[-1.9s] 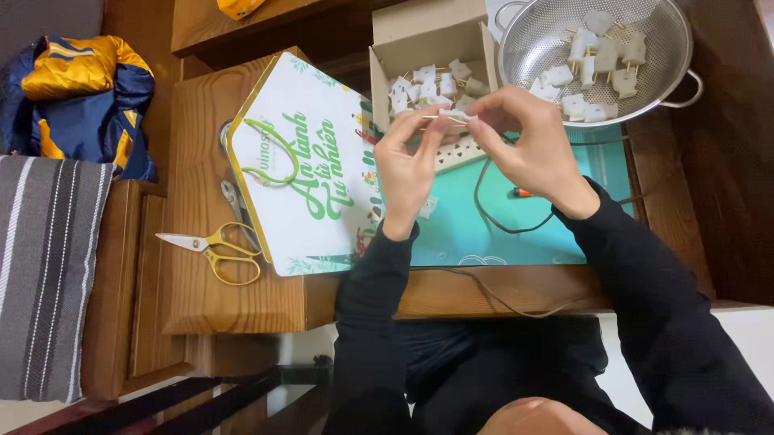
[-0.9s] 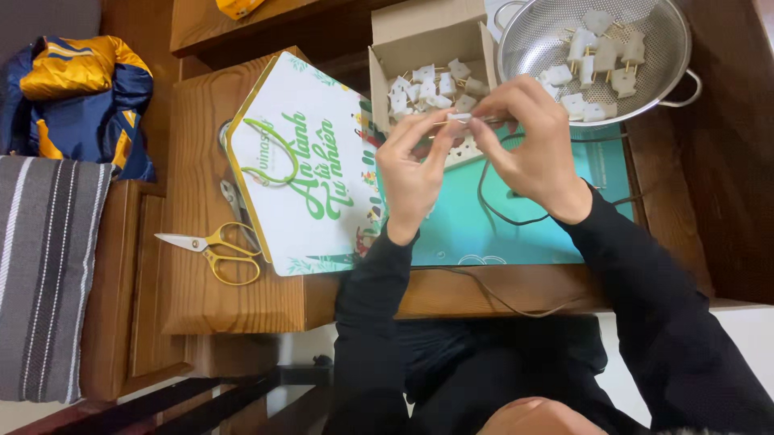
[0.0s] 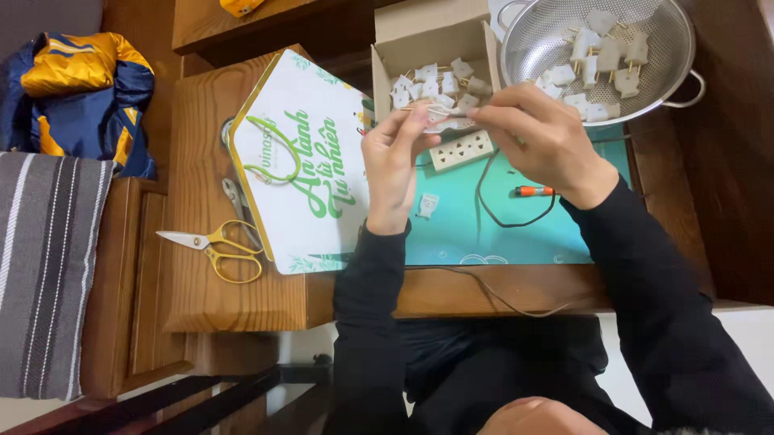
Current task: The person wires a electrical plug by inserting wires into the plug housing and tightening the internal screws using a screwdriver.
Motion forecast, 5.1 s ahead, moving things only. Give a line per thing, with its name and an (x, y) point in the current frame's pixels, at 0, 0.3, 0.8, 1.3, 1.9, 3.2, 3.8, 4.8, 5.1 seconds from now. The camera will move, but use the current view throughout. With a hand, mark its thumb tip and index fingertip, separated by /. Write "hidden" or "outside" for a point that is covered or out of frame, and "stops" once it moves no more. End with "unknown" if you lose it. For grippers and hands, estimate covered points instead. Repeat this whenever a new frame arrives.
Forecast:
white plug body with brass pins: (447, 118) (443, 119) (460, 122) (468, 125) (436, 115) (453, 119) stops
white plug cover half: (427, 205) (427, 205) (427, 205) (427, 205) (427, 205) hidden (467, 120) (467, 122) (474, 122)
dark power cord: (487, 210) (487, 215) (487, 216) (487, 218) (483, 210) (539, 158) (494, 225) stops
left hand: (420, 110)/(428, 112) (426, 111)/(430, 112) (451, 125)/(452, 113) (461, 127)/(466, 118) (411, 111)/(418, 102) (440, 108)/(443, 102) (454, 113)/(456, 107) stops
right hand: (486, 112)/(475, 117) (483, 113)/(471, 117) (470, 127)/(475, 118) (473, 130)/(482, 124) (493, 102)/(489, 86) (441, 232)/(430, 220) (461, 137)/(477, 122) (460, 135)/(456, 106) (465, 135)/(467, 106)

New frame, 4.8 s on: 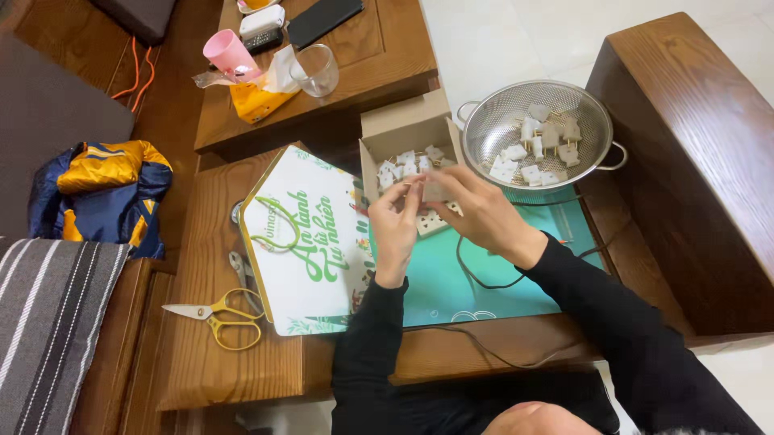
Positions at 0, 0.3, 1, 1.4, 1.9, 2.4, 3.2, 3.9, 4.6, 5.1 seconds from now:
right hand: (433, 200)/(425, 178) (437, 200)/(436, 178) (443, 195)/(437, 181) (445, 195)/(432, 180) (455, 198)/(431, 178) (449, 192)/(430, 178) (441, 191)/(430, 171) (436, 193)/(431, 157) (431, 199)/(427, 181) (430, 196)/(428, 183)

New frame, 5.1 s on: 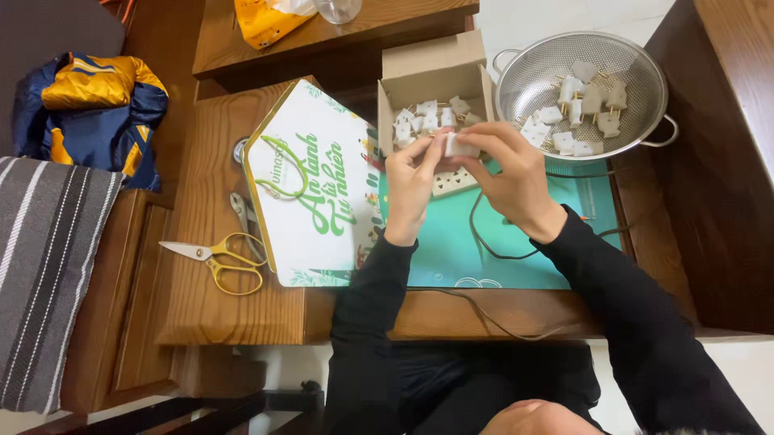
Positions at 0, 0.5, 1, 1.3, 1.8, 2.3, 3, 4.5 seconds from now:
white plug body with brass pins: (456, 147) (455, 148) (454, 148) (454, 147) (461, 151) (460, 148) (469, 141) (469, 158)
left hand: (443, 134)/(455, 137) (444, 134)/(454, 137) (449, 135)/(456, 130) (447, 135)/(456, 131) (449, 141)/(454, 129) (448, 142)/(446, 124) (451, 146)/(452, 137) (469, 162)/(463, 134)
right hand: (458, 153)/(459, 137) (456, 153)/(457, 141) (456, 153)/(457, 146) (456, 153)/(457, 145) (458, 158)/(465, 146) (460, 154)/(467, 144) (466, 148)/(473, 134) (479, 160)/(467, 152)

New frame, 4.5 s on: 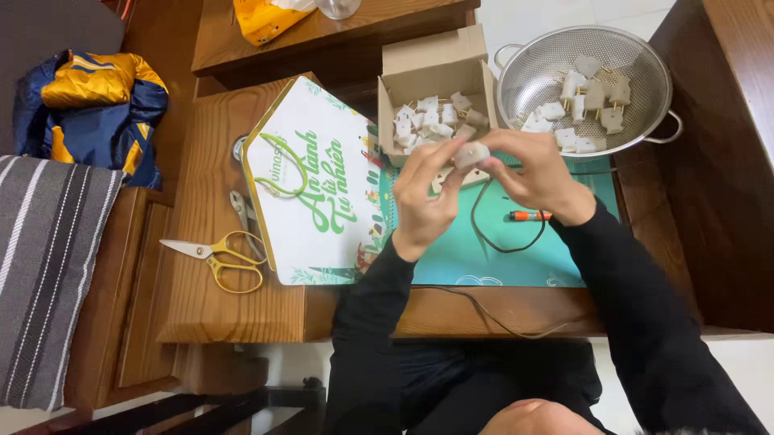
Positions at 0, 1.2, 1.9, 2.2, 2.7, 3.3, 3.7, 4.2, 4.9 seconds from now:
white plug body with brass pins: (469, 156) (437, 129) (447, 130) (447, 130) (449, 133) (442, 133) stops
white plug cover half: (472, 153) (438, 128) (448, 129) (448, 128) (450, 132) (445, 132) stops
left hand: (469, 160)/(462, 132) (436, 136)/(428, 116) (440, 134)/(434, 112) (440, 134)/(436, 113) (444, 135)/(438, 115) (441, 136)/(433, 113) (438, 134)/(425, 105) (435, 135)/(423, 106) (442, 138)/(434, 113)
right hand: (479, 158)/(467, 150) (522, 236)/(521, 252) (620, 422)/(599, 420) (608, 410)/(593, 410) (636, 402)/(607, 410) (537, 172)/(538, 171) (518, 204)/(519, 200) (519, 193)/(511, 196) (507, 198)/(511, 188)

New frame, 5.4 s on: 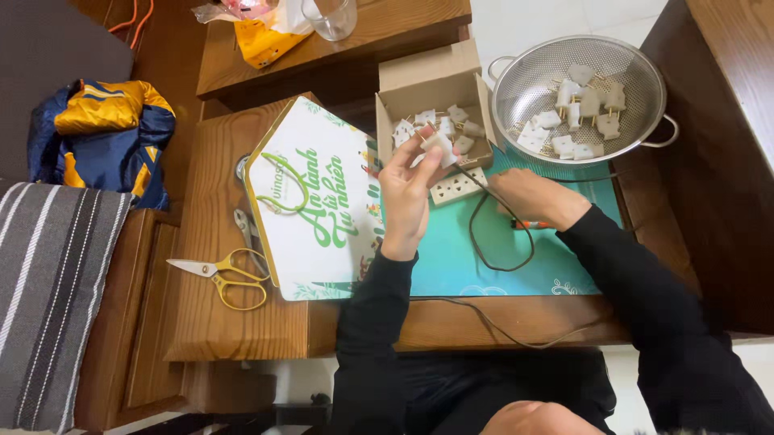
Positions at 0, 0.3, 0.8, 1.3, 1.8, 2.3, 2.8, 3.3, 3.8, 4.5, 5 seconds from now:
white plug body with brass pins: (439, 149) (441, 149) (458, 150) (462, 150) (470, 154) (469, 151) (459, 151) (470, 160) (478, 167) (482, 171) (484, 173)
white plug cover half: (441, 147) (444, 148) (460, 150) (463, 150) (471, 154) (470, 151) (462, 150) (471, 159) (480, 166) (484, 170) (485, 172)
small metal screw: hidden hidden hidden hidden hidden hidden hidden (491, 143) (486, 155) (487, 158) hidden
left hand: (439, 151)/(432, 128) (443, 150)/(432, 129) (464, 162)/(450, 140) (469, 166)/(455, 142) (481, 170)/(467, 147) (469, 163)/(462, 142) (464, 156)/(452, 130) (472, 166)/(468, 140) (477, 173)/(479, 149) stops
right hand: (505, 206)/(506, 199) (512, 173)/(505, 173) (476, 158)/(475, 155) (478, 158)/(476, 156) (480, 169)/(484, 155) (478, 164)/(482, 148) (474, 155)/(481, 143) (492, 139)/(494, 132) (484, 154)/(491, 150) (484, 150)/(488, 156) (481, 157)/(486, 165)

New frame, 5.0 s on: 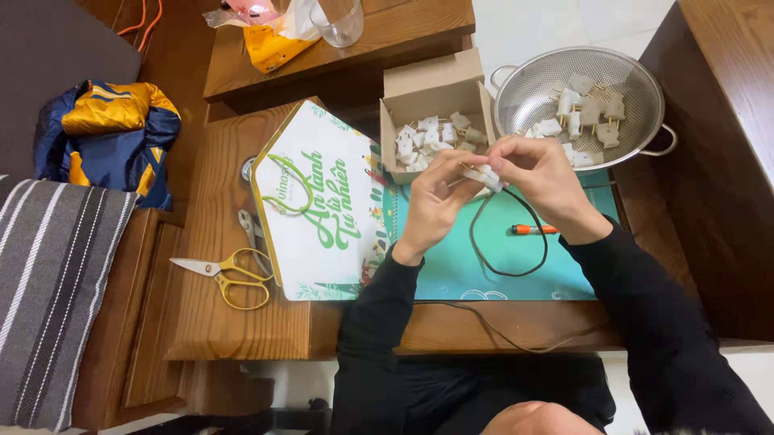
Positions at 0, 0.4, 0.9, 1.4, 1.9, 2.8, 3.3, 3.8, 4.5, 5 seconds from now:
white plug body with brass pins: (485, 176) (483, 175) (472, 166) (467, 155) (467, 152) (473, 157) (470, 162) (497, 195) (477, 181) (458, 166)
white plug cover half: (486, 175) (484, 174) (474, 165) (467, 153) (467, 150) (473, 153) (470, 158) (498, 192) (479, 177) (460, 164)
orange screwdriver: (539, 230) (539, 230) (539, 230) (539, 230) (539, 230) (539, 230) (539, 230) (539, 230) (544, 231) (553, 217)
left hand: (481, 180)/(483, 157) (479, 179)/(481, 157) (472, 173)/(470, 148) (464, 164)/(450, 140) (467, 162)/(452, 148) (478, 167)/(468, 142) (469, 168)/(467, 145) (497, 198)/(504, 181) (479, 180)/(480, 163) (460, 170)/(456, 150)
right hand: (482, 160)/(487, 168) (484, 159)/(484, 167) (482, 166)/(479, 160) (469, 170)/(471, 156) (469, 167)/(472, 152) (479, 168)/(478, 151) (483, 174)/(482, 152) (525, 203)/(518, 203) (518, 224)/(523, 208) (515, 189)/(519, 186)

